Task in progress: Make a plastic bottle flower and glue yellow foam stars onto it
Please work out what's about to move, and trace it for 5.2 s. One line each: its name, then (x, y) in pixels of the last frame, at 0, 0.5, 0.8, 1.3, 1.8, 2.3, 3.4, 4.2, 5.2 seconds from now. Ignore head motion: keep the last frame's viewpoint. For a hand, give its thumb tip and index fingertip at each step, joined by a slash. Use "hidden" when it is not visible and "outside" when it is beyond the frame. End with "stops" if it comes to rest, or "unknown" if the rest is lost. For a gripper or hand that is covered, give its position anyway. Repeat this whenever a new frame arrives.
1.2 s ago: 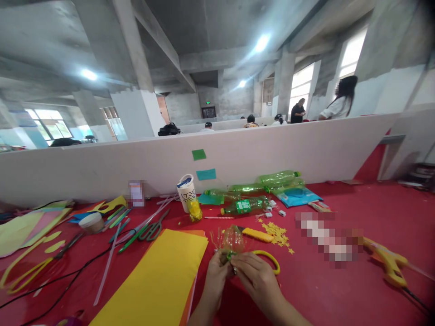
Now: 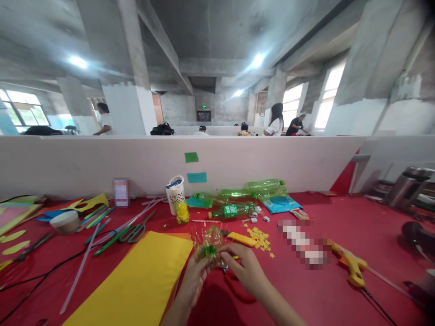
right hand: (222, 253)/(217, 258) (222, 239)/(220, 247) (225, 256)/(221, 259) (244, 240)/(238, 241) (223, 249)/(222, 251) (225, 256)/(221, 254) (224, 267)/(217, 271) (225, 260)/(222, 263) (219, 275)/(211, 277)

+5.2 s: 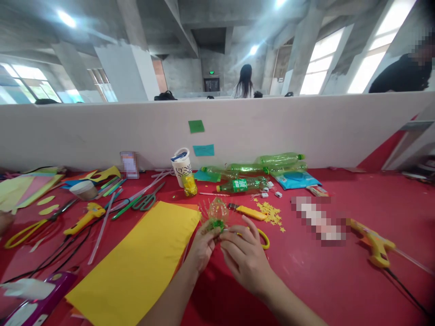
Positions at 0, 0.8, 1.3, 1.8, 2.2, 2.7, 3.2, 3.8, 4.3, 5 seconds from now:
right hand: (227, 248)/(217, 249) (238, 242)/(231, 231) (240, 237)/(232, 233) (235, 232)/(229, 228) (232, 235)/(232, 239) (228, 240)/(222, 246) (232, 235)/(229, 235) (235, 235)/(230, 235) (235, 230)/(231, 229) (230, 240)/(230, 245)

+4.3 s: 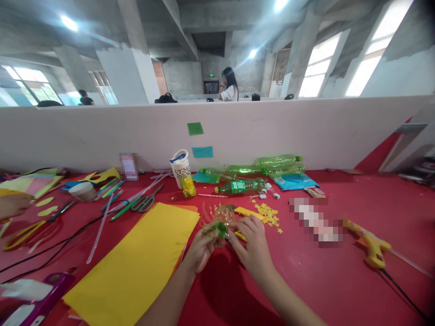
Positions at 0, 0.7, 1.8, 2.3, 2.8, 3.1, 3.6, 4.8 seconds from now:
green plastic bottle flower: (222, 225) (219, 225) (221, 225) (212, 221) (214, 220) (214, 218) (219, 183) (220, 184)
left hand: (220, 232)/(220, 224) (221, 234)/(220, 225) (222, 234)/(220, 222) (217, 229)/(214, 218) (218, 230)/(214, 217) (217, 227)/(215, 219) (222, 193)/(223, 185) (222, 193)/(225, 181)
right hand: (232, 231)/(228, 230) (227, 240)/(226, 246) (228, 236)/(226, 236) (230, 242)/(225, 237) (234, 233)/(228, 233) (240, 219)/(234, 218) (233, 191)/(227, 195) (232, 190)/(230, 194)

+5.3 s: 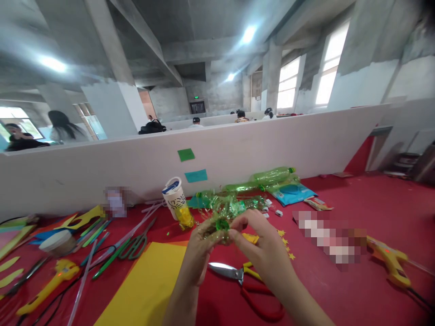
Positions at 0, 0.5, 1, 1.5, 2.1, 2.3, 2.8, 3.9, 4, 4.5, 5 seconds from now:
green plastic bottle flower: (222, 221) (215, 222) (219, 223) (213, 219) (205, 215) (206, 215) (213, 218) (212, 217) (215, 217) (220, 222) (214, 218)
left hand: (225, 230)/(226, 216) (216, 230)/(217, 223) (221, 231)/(223, 219) (215, 227)/(214, 211) (209, 224)/(208, 214) (212, 223)/(209, 212) (216, 227)/(215, 219) (212, 226)/(211, 217) (215, 228)/(213, 214) (218, 228)/(219, 217) (209, 226)/(209, 217)
right hand: (235, 230)/(235, 237) (228, 243)/(224, 253) (234, 236)/(232, 244) (244, 234)/(236, 229) (236, 240)/(230, 234) (227, 243)/(221, 234) (221, 243)/(214, 247) (242, 237)/(228, 231) (243, 238)/(230, 234) (245, 234)/(235, 230) (223, 252)/(208, 244)

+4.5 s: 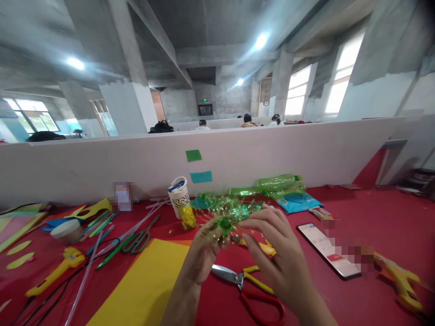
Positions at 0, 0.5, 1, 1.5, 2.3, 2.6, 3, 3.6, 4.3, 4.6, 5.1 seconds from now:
left hand: (222, 229)/(224, 218) (214, 227)/(214, 218) (220, 228)/(219, 225) (214, 226)/(217, 216) (223, 228)/(222, 218) (223, 229)/(223, 215) (230, 231)/(228, 219) (224, 228)/(222, 218) (226, 230)/(223, 213) (223, 228)/(222, 213) (223, 227)/(222, 220)
right hand: (250, 237)/(241, 232) (228, 252)/(214, 243) (224, 252)/(211, 248) (228, 284)/(218, 262) (244, 229)/(239, 241) (241, 230)/(238, 236) (242, 235)/(243, 243) (235, 234)/(234, 243) (238, 236)/(237, 241) (244, 245)/(237, 239) (229, 243)/(221, 251)

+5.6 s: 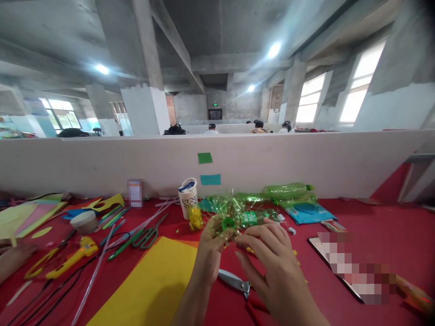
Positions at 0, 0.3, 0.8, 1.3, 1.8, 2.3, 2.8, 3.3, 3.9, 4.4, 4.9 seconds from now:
green plastic bottle flower: (228, 221) (229, 222) (236, 224) (238, 227) (238, 228) (232, 227) (237, 227) (235, 226) (240, 229) (234, 227) (236, 229)
left hand: (234, 230)/(230, 216) (233, 230)/(230, 219) (237, 233)/(236, 220) (238, 235)/(238, 222) (243, 238)/(242, 227) (236, 235)/(236, 228) (243, 238)/(242, 227) (240, 236)/(240, 222) (246, 239)/(244, 225) (240, 235)/(240, 228) (242, 240)/(242, 224)
right hand: (245, 250)/(235, 245) (251, 254)/(242, 241) (267, 242)/(254, 241) (254, 239)/(248, 236) (249, 245)/(252, 255) (243, 251)/(237, 257) (251, 243)/(250, 252) (258, 244)/(251, 248) (254, 239)/(254, 248) (249, 247)/(248, 259) (250, 243)/(248, 252)

